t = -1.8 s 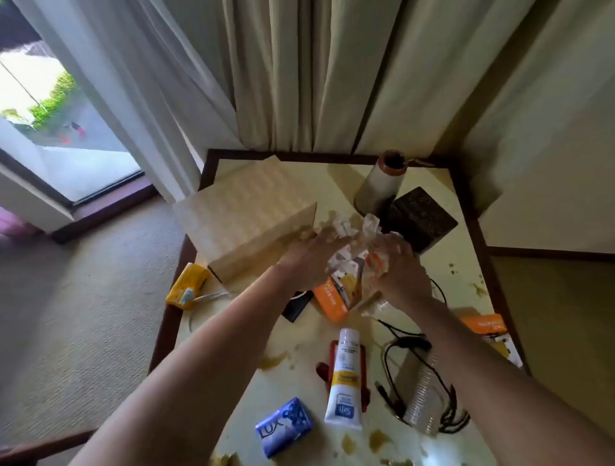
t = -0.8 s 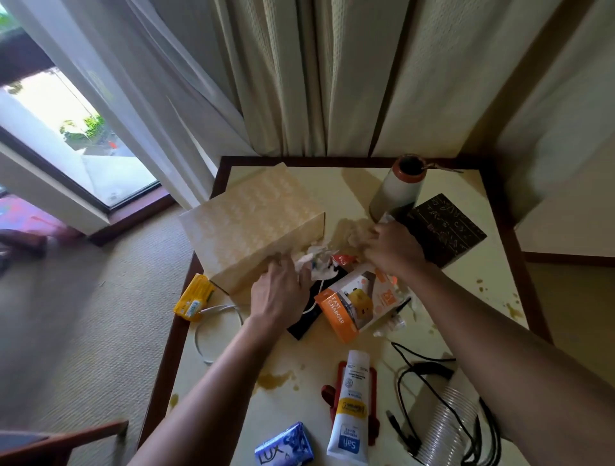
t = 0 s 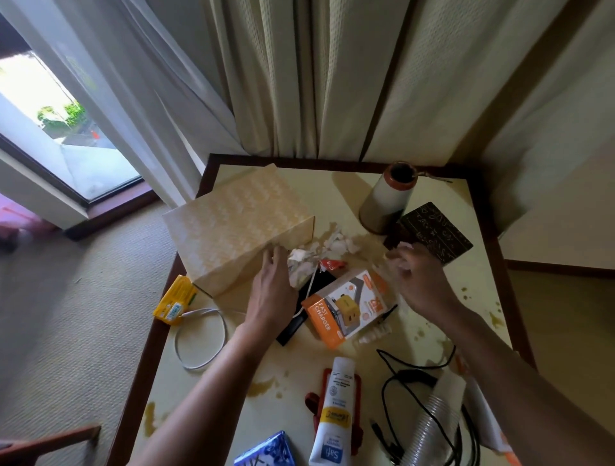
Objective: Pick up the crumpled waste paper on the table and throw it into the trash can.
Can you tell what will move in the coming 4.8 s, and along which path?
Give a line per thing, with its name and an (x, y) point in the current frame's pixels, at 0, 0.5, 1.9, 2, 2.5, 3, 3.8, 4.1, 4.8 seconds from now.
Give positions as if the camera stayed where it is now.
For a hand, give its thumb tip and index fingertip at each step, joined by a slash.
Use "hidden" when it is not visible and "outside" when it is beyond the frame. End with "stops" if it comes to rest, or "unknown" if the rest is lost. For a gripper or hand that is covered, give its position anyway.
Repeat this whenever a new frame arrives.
crumpled white and red waste paper: (322, 258) (347, 257) outside outside outside outside stops
small crumpled white paper scraps: hidden hidden hidden hidden hidden hidden hidden (448, 429) (344, 244)
left hand: (277, 289)/(285, 255) (339, 270)/(339, 249) outside outside outside outside outside outside/(504, 457) (299, 273)/(315, 246)
right hand: (397, 266)/(392, 258) (394, 302)/(388, 288) outside outside outside outside outside outside (366, 254)/(361, 245)

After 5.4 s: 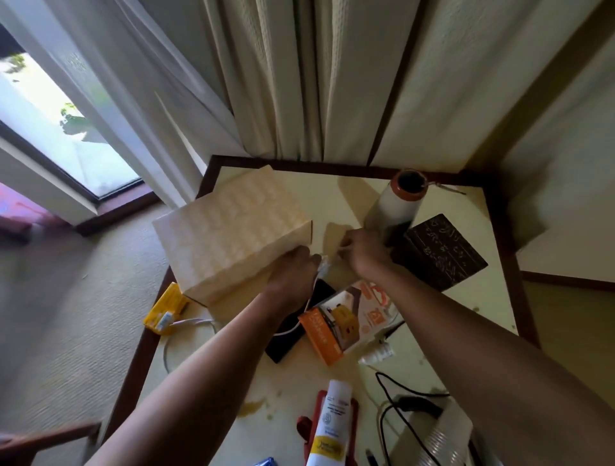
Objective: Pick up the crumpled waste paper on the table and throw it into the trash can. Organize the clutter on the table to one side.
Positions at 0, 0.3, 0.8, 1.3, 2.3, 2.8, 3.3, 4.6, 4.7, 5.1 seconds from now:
small crumpled white paper scraps: (329, 261) (356, 243) (346, 269) (349, 259) (416, 305) outside outside hidden hidden hidden
left hand: (312, 268)/(312, 260) (302, 271)/(314, 253) (355, 277)/(339, 271) (323, 264)/(336, 250) (368, 296)/(362, 269) (504, 387)/(514, 365) outside outside outside outside
right hand: (342, 249)/(340, 249) (373, 234)/(359, 229) (368, 272)/(365, 273) (401, 285)/(392, 282) (414, 311)/(411, 297) (571, 446)/(536, 437) outside outside outside outside

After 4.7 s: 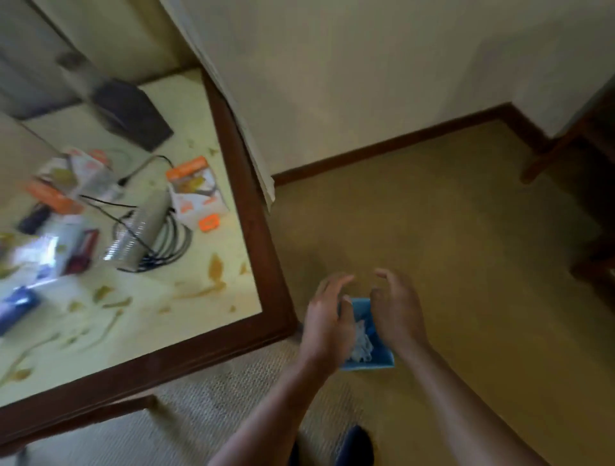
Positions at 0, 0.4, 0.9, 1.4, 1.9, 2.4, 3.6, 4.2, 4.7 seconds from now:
stack of plastic cups tangled with black cable: (140, 231) (140, 231) (143, 213) (161, 213) (160, 210) (70, 158) (22, 110) (31, 116) (31, 116)
orange and white charger box: (196, 193) (196, 193) (186, 178) (177, 177) (166, 167) (90, 124) outside outside outside
blue Lux soap bar: (14, 309) (14, 309) (14, 309) (14, 309) (14, 309) (14, 309) (14, 309) (22, 304) (15, 289)
white and yellow Safi tube: (58, 252) (58, 252) (58, 252) (58, 252) (58, 252) (58, 252) (58, 252) (53, 252) (40, 214)
left hand: (341, 300)/(351, 278) (124, 262)/(133, 234) (145, 235)/(109, 222) (158, 217)/(138, 222) (147, 233)/(134, 210) (73, 172)/(33, 141) (18, 119)/(3, 99) outside outside
right hand: (378, 286)/(375, 272) (199, 236)/(195, 220) (151, 199)/(188, 171) (144, 203)/(184, 171) (141, 193)/(186, 169) (87, 153)/(123, 133) (21, 103)/(33, 105) (6, 250)/(43, 218) outside/(26, 196)

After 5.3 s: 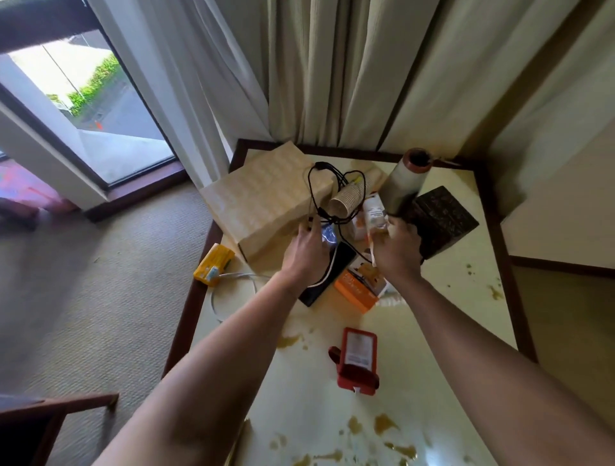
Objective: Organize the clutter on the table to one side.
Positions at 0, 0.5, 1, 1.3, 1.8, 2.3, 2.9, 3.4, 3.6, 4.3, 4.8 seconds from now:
blue Lux soap bar: (329, 234) (316, 237) stops
white and yellow Safi tube: (375, 219) (379, 233) stops
yellow and black glue stick: (278, 304) (281, 297) (304, 256) (352, 218) (355, 225) (350, 228) stops
small white spray bottle: (390, 301) (398, 288) (405, 276) (399, 220) (402, 254) (402, 254) (402, 254) (402, 254) (402, 254) hidden hidden
yellow wrapped soap bar: (213, 263) (213, 263) (213, 263) (213, 263) (213, 263) (218, 258) (225, 259) (288, 196) (346, 174) (358, 177) (358, 177)
red card holder with strap: (357, 359) (357, 359) (357, 359) (357, 359) (357, 359) (347, 348) (365, 309) (409, 174) (399, 168) (376, 209) (397, 225)
coiled white cable: (234, 296) (234, 296) (234, 296) (234, 296) (234, 296) (234, 296) (234, 296) (318, 274) (324, 262) (329, 238) (316, 227)
left hand: (326, 241)/(318, 214) (280, 305)/(273, 290) (305, 264)/(299, 254) (351, 230)/(348, 206) (336, 235)/(344, 224) (227, 277)/(212, 251) (219, 278)/(220, 265) (285, 213)/(277, 191) (340, 187)/(335, 166) (326, 224)/(326, 212) (325, 248)/(328, 251)
right hand: (379, 231)/(387, 220) (388, 317)/(390, 302) (409, 290)/(411, 277) (406, 224)/(406, 217) (374, 275)/(372, 267) (333, 348)/(361, 324) (362, 325)/(371, 286) (410, 182)/(420, 172) (402, 177)/(411, 161) (389, 227)/(395, 206) (356, 275)/(373, 248)

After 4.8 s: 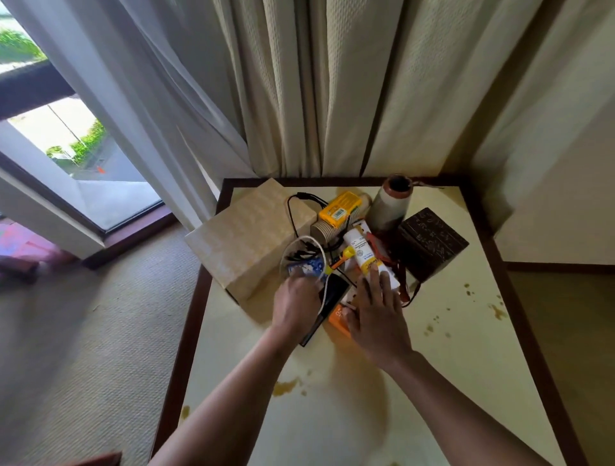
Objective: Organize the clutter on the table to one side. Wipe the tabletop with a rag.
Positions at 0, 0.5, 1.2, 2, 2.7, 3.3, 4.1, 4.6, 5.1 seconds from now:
coiled white cable: (305, 261) (312, 261) (303, 281) stops
mustard yellow rag: outside outside outside (244, 364) (253, 432) (208, 362) outside outside (445, 445)
left hand: (314, 284)/(318, 287) (313, 278)/(325, 279) outside (141, 442)/(167, 433) (147, 437)/(166, 427) (150, 434)/(169, 427) (157, 445)/(154, 418) outside/(179, 419) outside/(256, 463)
right hand: (349, 308)/(364, 277) (358, 328)/(363, 295) outside (212, 381)/(224, 344) (216, 455)/(242, 407) (175, 389)/(192, 348) outside outside (420, 457)/(439, 416)

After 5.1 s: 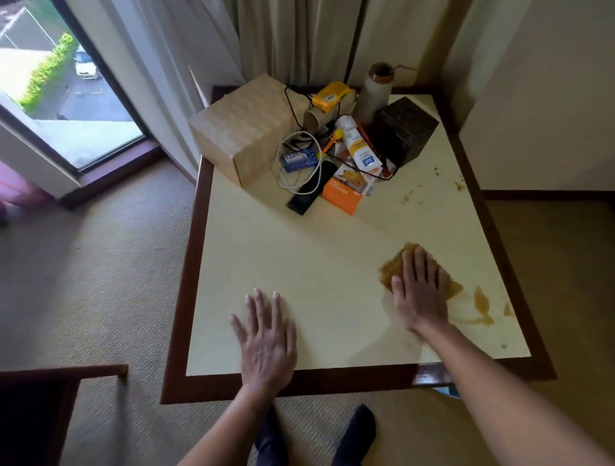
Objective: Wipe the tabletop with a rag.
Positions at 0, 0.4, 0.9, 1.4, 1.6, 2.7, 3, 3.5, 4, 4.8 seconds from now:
mustard yellow rag: (417, 274) (360, 269) (314, 236) (425, 288) (402, 294) (502, 276) (483, 317) (462, 183) (449, 158) (438, 198)
left hand: (289, 322)/(271, 293) (293, 320)/(272, 291) (291, 320)/(271, 291) (290, 319)/(271, 292) (291, 320)/(271, 292) (401, 309)/(380, 283) (403, 283)/(382, 260) (407, 265)/(389, 238) (402, 269)/(384, 240) (399, 266)/(377, 237)
right hand: (400, 275)/(413, 254) (342, 283)/(347, 251) (295, 247)/(298, 217) (406, 297)/(416, 269) (381, 300)/(394, 273) (494, 280)/(505, 261) (466, 329)/(467, 295) (447, 189)/(452, 168) (435, 164)/(442, 145) (423, 209)/(426, 186)

